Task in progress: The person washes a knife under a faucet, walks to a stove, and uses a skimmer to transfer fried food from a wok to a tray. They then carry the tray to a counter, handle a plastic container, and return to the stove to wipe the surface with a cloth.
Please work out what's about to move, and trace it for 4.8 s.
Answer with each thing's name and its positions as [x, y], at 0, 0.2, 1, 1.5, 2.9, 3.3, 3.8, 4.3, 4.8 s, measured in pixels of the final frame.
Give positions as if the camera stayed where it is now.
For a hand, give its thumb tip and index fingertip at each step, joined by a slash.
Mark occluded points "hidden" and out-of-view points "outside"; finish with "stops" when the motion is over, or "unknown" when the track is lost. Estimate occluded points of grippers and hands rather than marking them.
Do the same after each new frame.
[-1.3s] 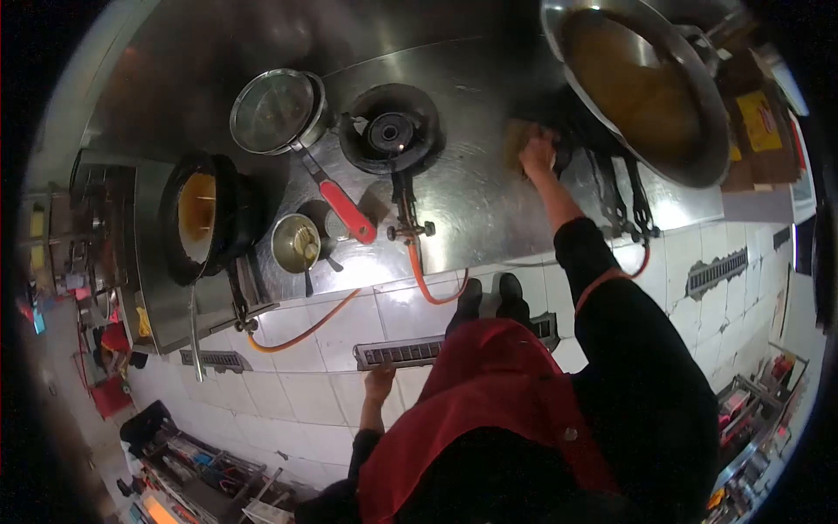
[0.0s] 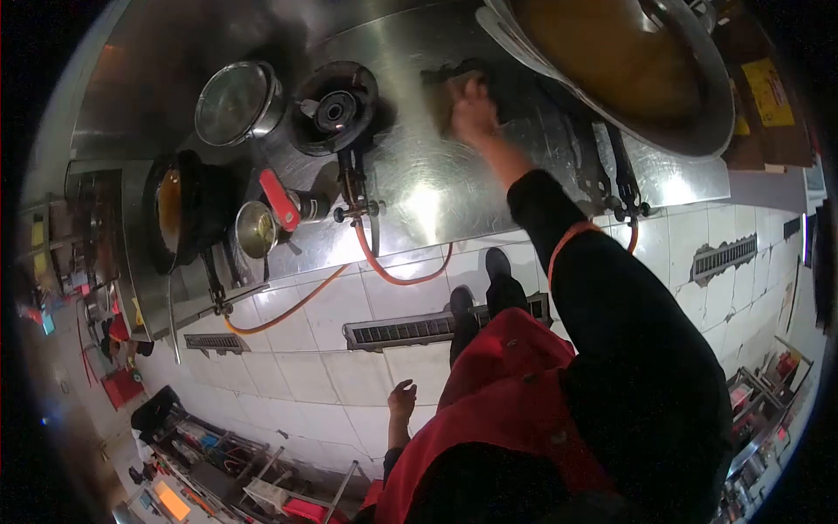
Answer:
dark olive wiping cloth: [452, 94] [531, 128] [565, 196] [560, 184] [683, 170] [655, 87] [701, 189] [622, 224] [530, 188]
left hand: [416, 386]/[412, 382] [413, 389]/[409, 384] [387, 363]/[386, 357] [399, 362]/[395, 357] [524, 318]/[512, 313] [508, 309]/[500, 305] [507, 310]/[499, 303] [475, 295]/[470, 289] [469, 292]/[461, 285]
right hand: [463, 113]/[456, 85] [545, 138]/[549, 111] [571, 211]/[581, 189] [569, 211]/[575, 192] [698, 171]/[708, 162] [677, 97]/[678, 88] [710, 192]/[722, 183] [674, 247]/[666, 240] [574, 317]/[582, 309]

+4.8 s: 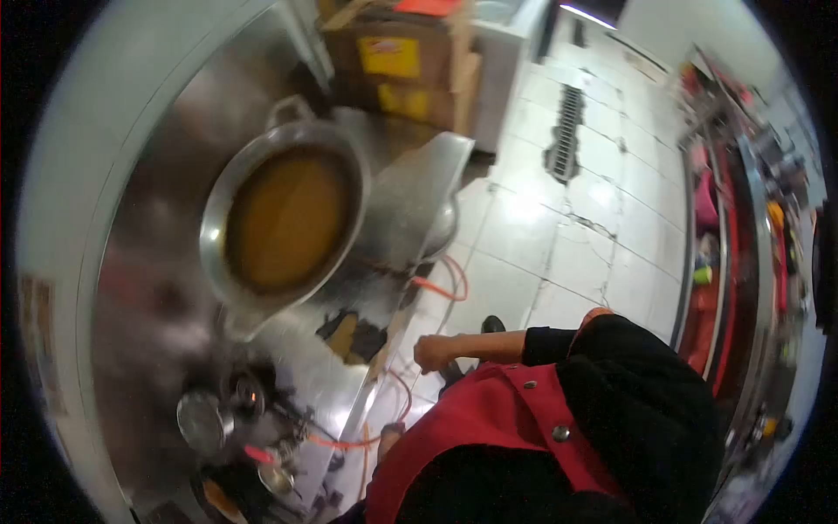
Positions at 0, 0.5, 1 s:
left hand: [407, 407]/[402, 408] [462, 351]/[457, 357] [528, 279]/[519, 295]
right hand: [425, 373]/[429, 362] [604, 251]/[598, 249] [631, 211]/[629, 212]

